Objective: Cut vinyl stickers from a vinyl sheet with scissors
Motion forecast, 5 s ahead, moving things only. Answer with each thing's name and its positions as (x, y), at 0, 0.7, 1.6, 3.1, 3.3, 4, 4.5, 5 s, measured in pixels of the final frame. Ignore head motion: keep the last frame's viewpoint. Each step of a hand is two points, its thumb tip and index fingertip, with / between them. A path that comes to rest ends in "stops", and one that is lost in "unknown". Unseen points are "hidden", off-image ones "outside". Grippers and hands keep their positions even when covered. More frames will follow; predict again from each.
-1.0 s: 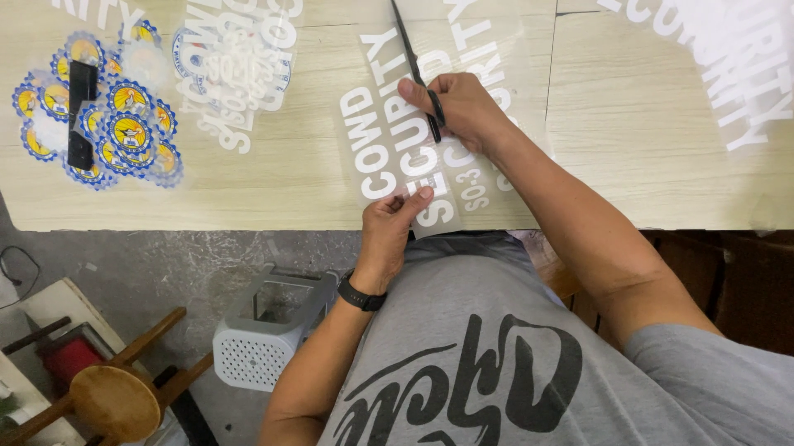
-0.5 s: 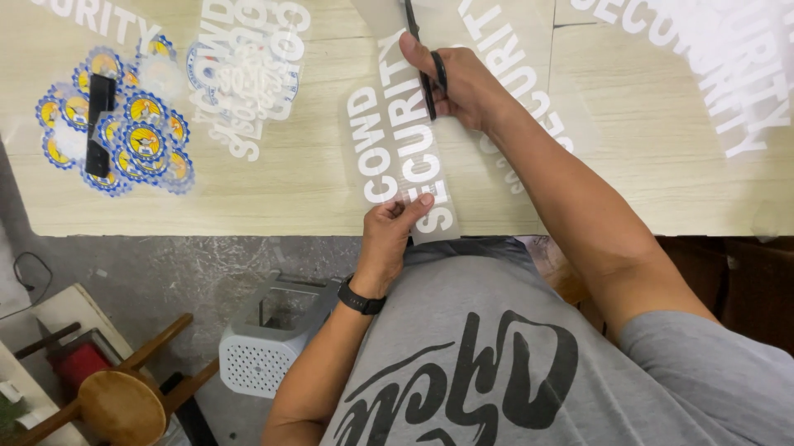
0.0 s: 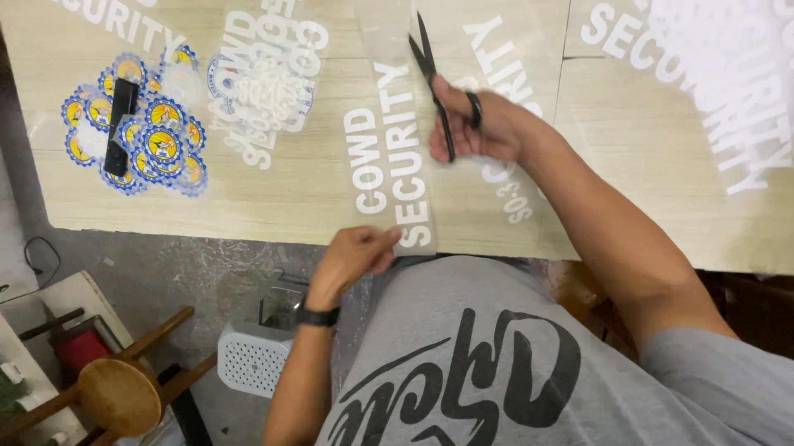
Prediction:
black scissors: (433, 82) (413, 85) (399, 83) (491, 44) (471, 46) (522, 49) (457, 71) (513, 170)
clear COWD SECURITY vinyl sticker: (387, 155) (359, 158) (289, 172) (254, 132) stops
clear SO-3 COWD SECURITY vinyl sheet: (504, 111) (504, 111) (504, 111) (504, 111) (408, 145) (364, 128) (300, 184) (297, 182)
left hand: (399, 229)/(388, 256) (326, 73)/(328, 69) (335, 60)/(335, 67) unknown
right hand: (437, 81)/(431, 138) (422, 119)/(454, 116) (415, 120)/(443, 103) (462, 68)/(508, 59) (453, 46)/(492, 45) (488, 56)/(536, 65) (442, 110)/(481, 96) (522, 201)/(540, 194)

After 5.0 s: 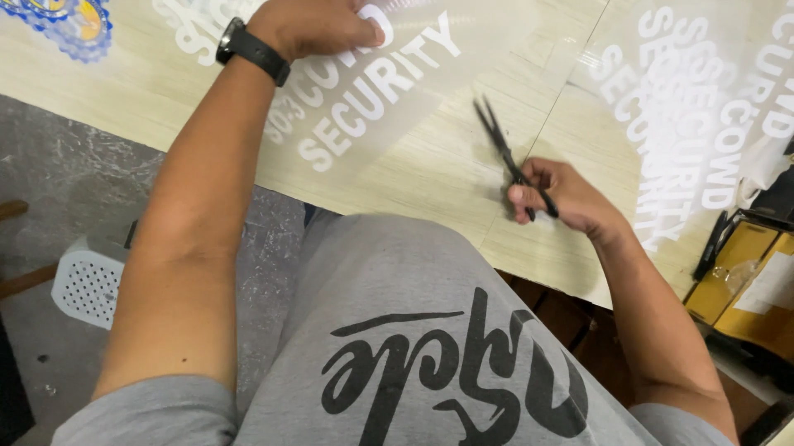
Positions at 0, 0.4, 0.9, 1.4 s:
black scissors: (509, 159) (482, 134) (479, 133) (475, 132)
clear SO-3 COWD SECURITY vinyl sheet: (362, 79) (357, 97) (358, 94) (367, 106)
left hand: (377, 37)/(369, 29) (374, 56)/(393, 12) (399, 12)/(390, 27) (404, 44)/(402, 40)
right hand: (509, 191)/(522, 190) (477, 177)/(502, 173) (469, 179)/(499, 174) (468, 174)/(492, 169)

